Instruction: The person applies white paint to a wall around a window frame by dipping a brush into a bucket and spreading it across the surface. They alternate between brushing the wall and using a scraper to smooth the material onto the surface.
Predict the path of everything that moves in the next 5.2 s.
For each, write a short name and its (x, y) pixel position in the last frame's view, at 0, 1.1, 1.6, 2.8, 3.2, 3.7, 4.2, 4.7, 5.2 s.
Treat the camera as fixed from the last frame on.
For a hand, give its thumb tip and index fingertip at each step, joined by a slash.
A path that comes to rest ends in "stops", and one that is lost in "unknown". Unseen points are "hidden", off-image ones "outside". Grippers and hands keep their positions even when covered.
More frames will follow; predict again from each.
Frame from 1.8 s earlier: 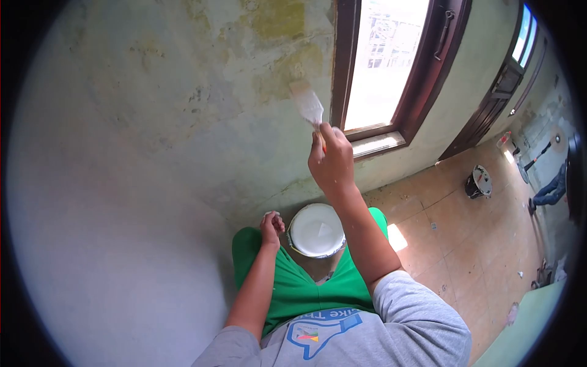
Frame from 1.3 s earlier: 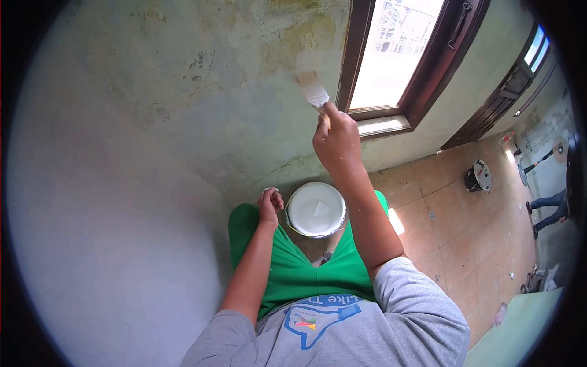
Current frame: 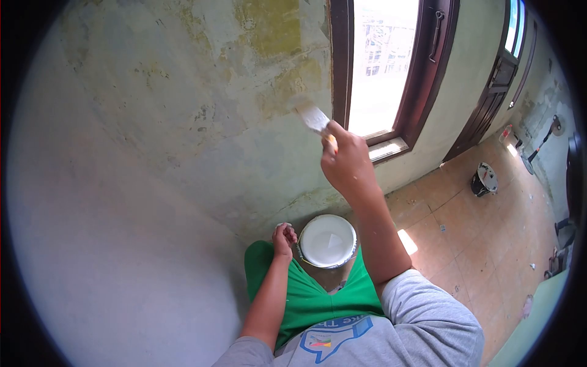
paintbrush with orange handle: (318, 123) (320, 130) (336, 124) (359, 109) (354, 113) (361, 119) (330, 237) (330, 245) (328, 246)
right hand: (325, 139)/(324, 130) (329, 146)/(330, 141) (343, 138)/(344, 136) (371, 127)/(370, 124) (368, 130)/(367, 125) (376, 132)/(377, 130) (334, 235)/(335, 236) (336, 249)/(334, 244) (335, 248)/(333, 245)

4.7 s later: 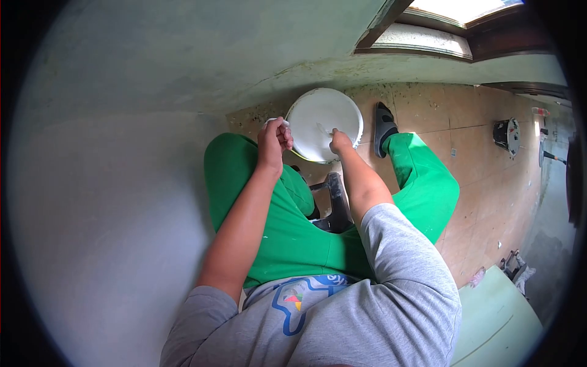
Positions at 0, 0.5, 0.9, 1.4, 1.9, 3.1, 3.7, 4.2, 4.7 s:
paintbrush with orange handle: (327, 133) (325, 134) (324, 141) (324, 144) (395, 125) hidden (475, 58) hidden (500, 70)
left hand: (279, 118)/(285, 127) (280, 117)/(286, 126) (280, 117)/(286, 127) (277, 117)/(285, 126) (253, 118)/(262, 128) (235, 208)/(269, 218) (297, 210)/(315, 219) (299, 217)/(314, 224) (284, 219)/(304, 226)
right hand: (335, 141)/(333, 132) (333, 140)/(332, 133) (332, 141)/(334, 138) (330, 140)/(334, 139) (415, 136)/(403, 137) (543, 81)/(545, 67) (475, 112)/(472, 97) unknown

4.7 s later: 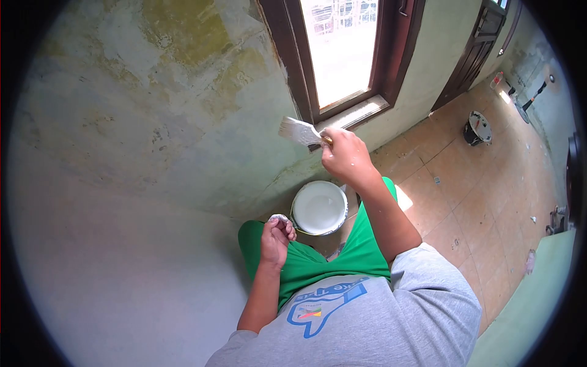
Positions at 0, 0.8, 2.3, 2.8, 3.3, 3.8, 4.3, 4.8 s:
paintbrush with orange handle: (307, 135) (304, 90) (315, 76) (318, 98) (311, 81) (312, 104) (311, 102) (315, 91)
right hand: (327, 146)/(328, 141) (320, 104)/(317, 111) (344, 77)/(335, 67) (341, 99)/(338, 91) (329, 96)/(326, 102) (329, 115)/(329, 118) (328, 116)/(328, 119) (333, 111)/(333, 108)

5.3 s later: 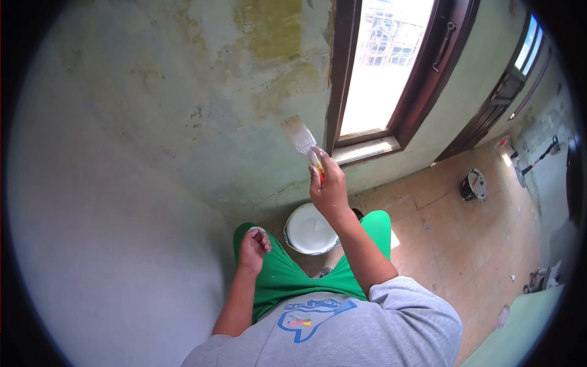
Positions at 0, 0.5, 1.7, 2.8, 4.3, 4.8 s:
paintbrush with orange handle: (305, 145) (301, 128) (322, 130) (312, 214) (319, 215) (322, 221)
left hand: (254, 230)/(262, 235) (253, 235)/(260, 239) (263, 230)/(271, 235) (279, 198)/(283, 204) (293, 215)/(289, 214) (313, 226)/(307, 233)
right hand: (314, 169)/(316, 147) (308, 160)/(307, 142) (329, 155)/(327, 138) (325, 217)/(324, 212) (324, 214)/(331, 218) (326, 232)/(322, 233)

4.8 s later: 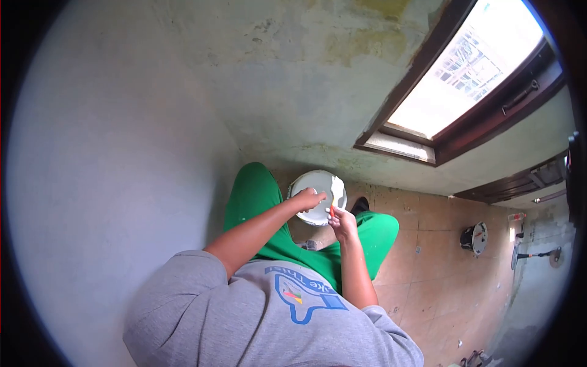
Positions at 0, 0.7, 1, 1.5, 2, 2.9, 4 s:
paintbrush with orange handle: (336, 195) (325, 196) (333, 187) (354, 102) (346, 93) (340, 92) (354, 91)
left hand: (326, 195)/(315, 199) (321, 205)/(319, 211) (315, 198)/(309, 200) (281, 169)/(288, 175) (275, 163)/(284, 172) (293, 190)/(286, 181) (292, 187)/(286, 182)
right hand: (335, 207)/(330, 207) (316, 214)/(320, 203) (325, 208)/(329, 199) (348, 133)/(358, 113) (341, 120)/(349, 108) (335, 120)/(341, 105) (349, 117)/(354, 103)

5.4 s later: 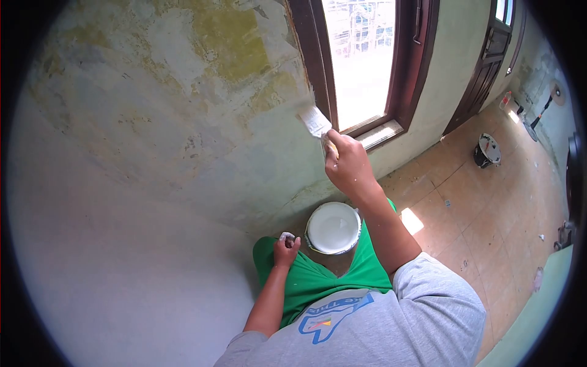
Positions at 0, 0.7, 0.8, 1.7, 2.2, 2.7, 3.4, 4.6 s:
paintbrush with orange handle: (318, 126) (315, 150) (296, 155) (268, 167) (256, 158) (255, 149) (260, 152) (253, 159)
right hand: (329, 146)/(327, 135) (328, 169)/(328, 160) (311, 177)/(308, 164) (280, 187)/(283, 177) (264, 173)/(262, 174) (261, 163)/(261, 166) (272, 178)/(270, 162) (269, 180)/(262, 164)

